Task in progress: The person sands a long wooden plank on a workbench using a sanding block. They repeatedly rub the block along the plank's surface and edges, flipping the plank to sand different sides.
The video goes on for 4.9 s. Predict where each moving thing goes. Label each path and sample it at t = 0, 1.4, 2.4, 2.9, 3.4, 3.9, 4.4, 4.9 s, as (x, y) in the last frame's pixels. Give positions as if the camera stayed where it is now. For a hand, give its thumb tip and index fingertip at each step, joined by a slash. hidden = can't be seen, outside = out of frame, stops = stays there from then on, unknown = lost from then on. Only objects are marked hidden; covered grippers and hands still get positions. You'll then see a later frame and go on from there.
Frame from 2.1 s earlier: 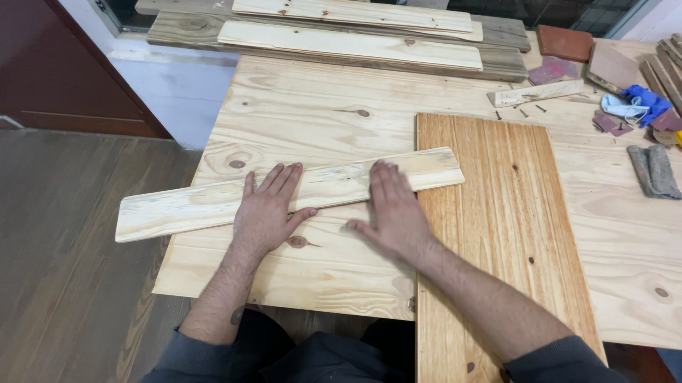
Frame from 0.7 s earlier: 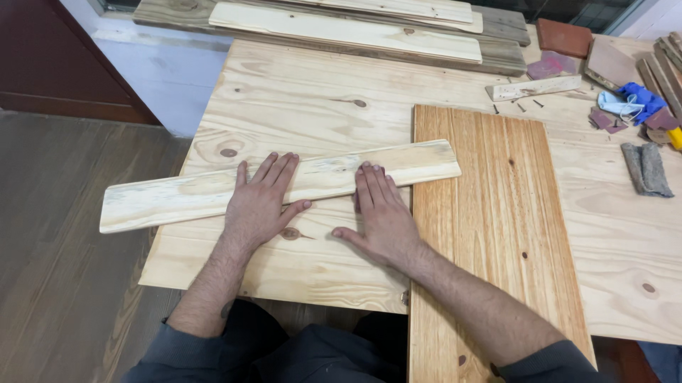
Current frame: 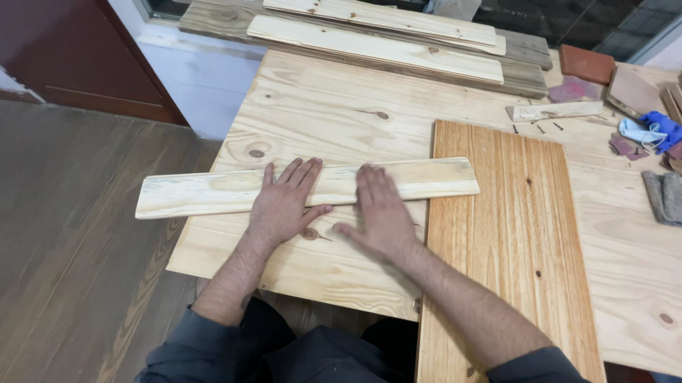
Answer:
maroon sandpaper piece: (369, 177) (341, 178) (332, 187) (277, 176) (297, 187) (316, 210) (248, 206) (201, 198)
left hand: (332, 205)/(320, 162) (389, 208)/(354, 165) (376, 220)/(340, 176) (331, 195)/(287, 166) (344, 207)/(296, 174) (355, 242)/(312, 192) (289, 226)/(244, 189) (268, 211)/(214, 186)
right hand: (330, 224)/(362, 173) (379, 167)/(396, 144) (381, 166)/(396, 147) (381, 168)/(397, 148) stops

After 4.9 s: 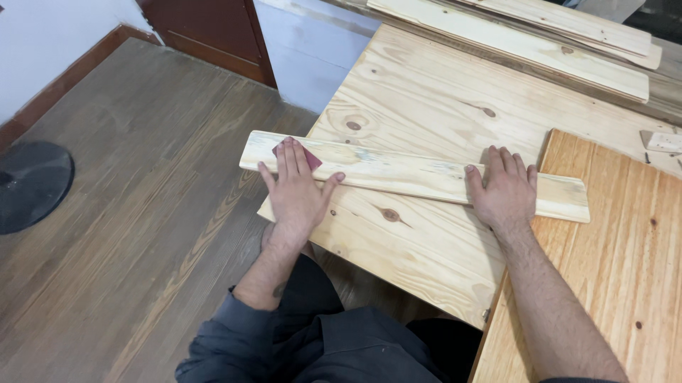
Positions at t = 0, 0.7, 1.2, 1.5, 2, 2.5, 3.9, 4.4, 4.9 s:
long pale wooden plank: (405, 174) (415, 171) (413, 175) (414, 175) (413, 176) (416, 178) (417, 179) (426, 178) (438, 179)
maroon sandpaper piece: (297, 156) (415, 164) (461, 180) (452, 181) (442, 175) (407, 162) (377, 148) (407, 160) (390, 153)
left hand: (354, 183)/(309, 148) (448, 217)/(422, 151) (489, 246)/(469, 169) (483, 233)/(460, 157) (459, 236)/(455, 159) (439, 211)/(421, 141) (408, 196)/(386, 131) (422, 218)/(406, 150) (427, 204)/(393, 140)
right hand: (469, 168)/(490, 152) (461, 200)/(489, 172) (468, 197)/(489, 179) (467, 204)/(493, 185) (467, 204)/(495, 190) (463, 206)/(494, 188) (464, 204)/(497, 187) (478, 197)/(511, 180) (484, 195)/(528, 188)

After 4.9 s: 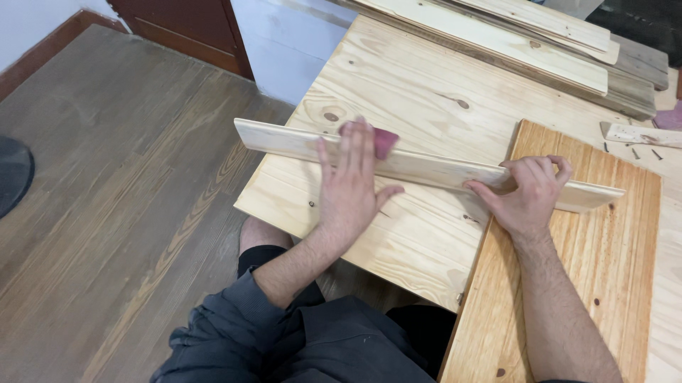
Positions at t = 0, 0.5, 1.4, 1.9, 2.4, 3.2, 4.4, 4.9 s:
maroon sandpaper piece: (372, 141) (391, 149) (391, 159) (361, 140) (384, 148) (342, 132) (287, 125) (284, 120)
left hand: (409, 192)/(375, 129) (413, 211)/(391, 142) (426, 216)/(421, 146) (417, 189)/(396, 129) (415, 205)/(396, 134) (396, 187)/(367, 118) (337, 168)/(286, 108) (339, 163)/(295, 105)
right hand: (462, 183)/(504, 176) (463, 185)/(507, 176) (466, 183)/(506, 177) (438, 185)/(471, 160) (440, 182)/(473, 165) (442, 184)/(474, 166) (440, 181)/(476, 174) (440, 180)/(477, 172)

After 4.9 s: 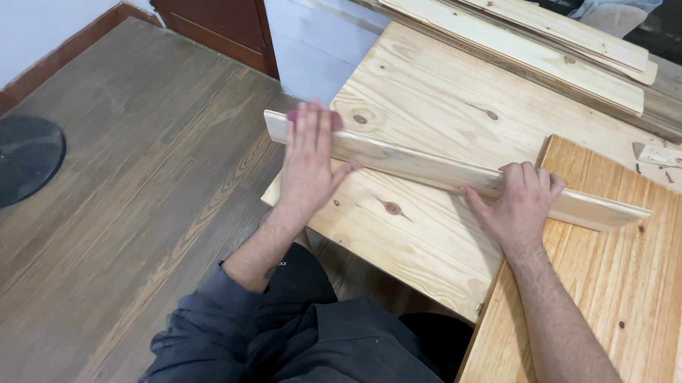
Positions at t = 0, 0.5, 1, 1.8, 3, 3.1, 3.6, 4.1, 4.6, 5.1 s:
long pale wooden plank: (441, 172) (440, 170) (446, 172) (411, 159) (416, 161) (415, 161) (413, 161) (412, 160) stops
maroon sandpaper piece: (315, 120) (376, 159) (434, 179) (474, 160) (504, 163) (501, 167) (514, 171) (503, 180) (497, 187) (557, 187)
left hand: (365, 166)/(327, 107) (413, 210)/(389, 152) (421, 166)/(437, 150) (386, 170)/(385, 135) stops
right hand: (464, 190)/(503, 184) (468, 185)/(489, 162) (463, 183)/(481, 157) (422, 188)/(462, 156) (449, 180)/(491, 155) (444, 184)/(492, 160) (455, 194)/(505, 169) (450, 203)/(501, 176) (449, 215)/(496, 183) (500, 201)/(552, 186)

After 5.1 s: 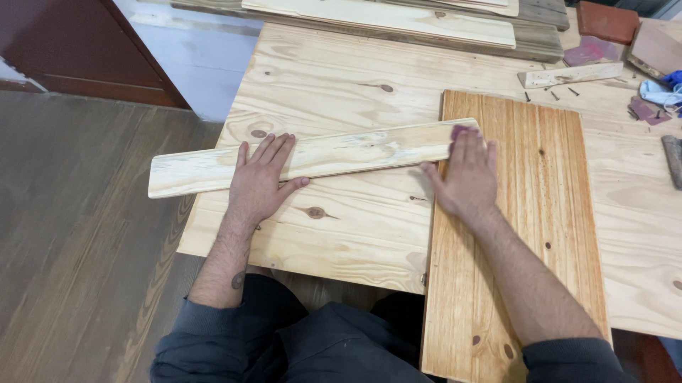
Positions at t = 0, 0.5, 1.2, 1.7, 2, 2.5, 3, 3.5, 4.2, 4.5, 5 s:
long pale wooden plank: (319, 155) (322, 154) (327, 153) (325, 142) (326, 139) (324, 138) (324, 139) (321, 139) (321, 138) (321, 136) (339, 151)
maroon sandpaper piece: (461, 137) (451, 125) (357, 153) (371, 142) (381, 133) (373, 130) (421, 123) (410, 123) (432, 121) (440, 120) (395, 132)
right hand: (418, 167)/(459, 137) (397, 147)/(439, 122) (324, 205)/(355, 151) (331, 184)/(362, 122) (341, 170)/(375, 112) (348, 173)/(374, 114) (384, 146)/(420, 99) (388, 160)/(419, 109) (409, 152)/(448, 106) (413, 146)/(457, 103) (364, 177)/(397, 122)

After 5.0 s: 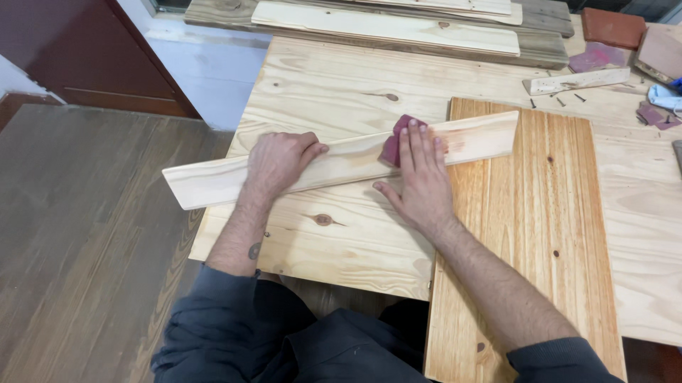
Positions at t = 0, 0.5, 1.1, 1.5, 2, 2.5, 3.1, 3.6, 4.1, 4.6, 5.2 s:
long pale wooden plank: (346, 161) (354, 168) (347, 165) (344, 166) (341, 159) (338, 155) (335, 158) (333, 161) (330, 162) stops
maroon sandpaper piece: (402, 141) (388, 158) (354, 169) (345, 171) (368, 148) (399, 134) (422, 127) (426, 124) (442, 125) (462, 128) (402, 145)
left hand: (321, 147)/(310, 151) (319, 145)/(315, 146) (313, 146)/(307, 138) (310, 146)/(306, 137) (346, 186)/(340, 125) (342, 181)/(333, 126) (339, 185)/(332, 130) (339, 187)/(328, 137) stops
right hand: (372, 185)/(404, 132) (347, 198)/(379, 148) (325, 221)/(352, 162) (317, 229)/(342, 165) (334, 199)/(359, 144) (361, 172)/(388, 129) (377, 156)/(409, 121) (385, 155)/(414, 118) (399, 153)/(434, 119) (418, 148)/(459, 118) (361, 184)/(398, 140)

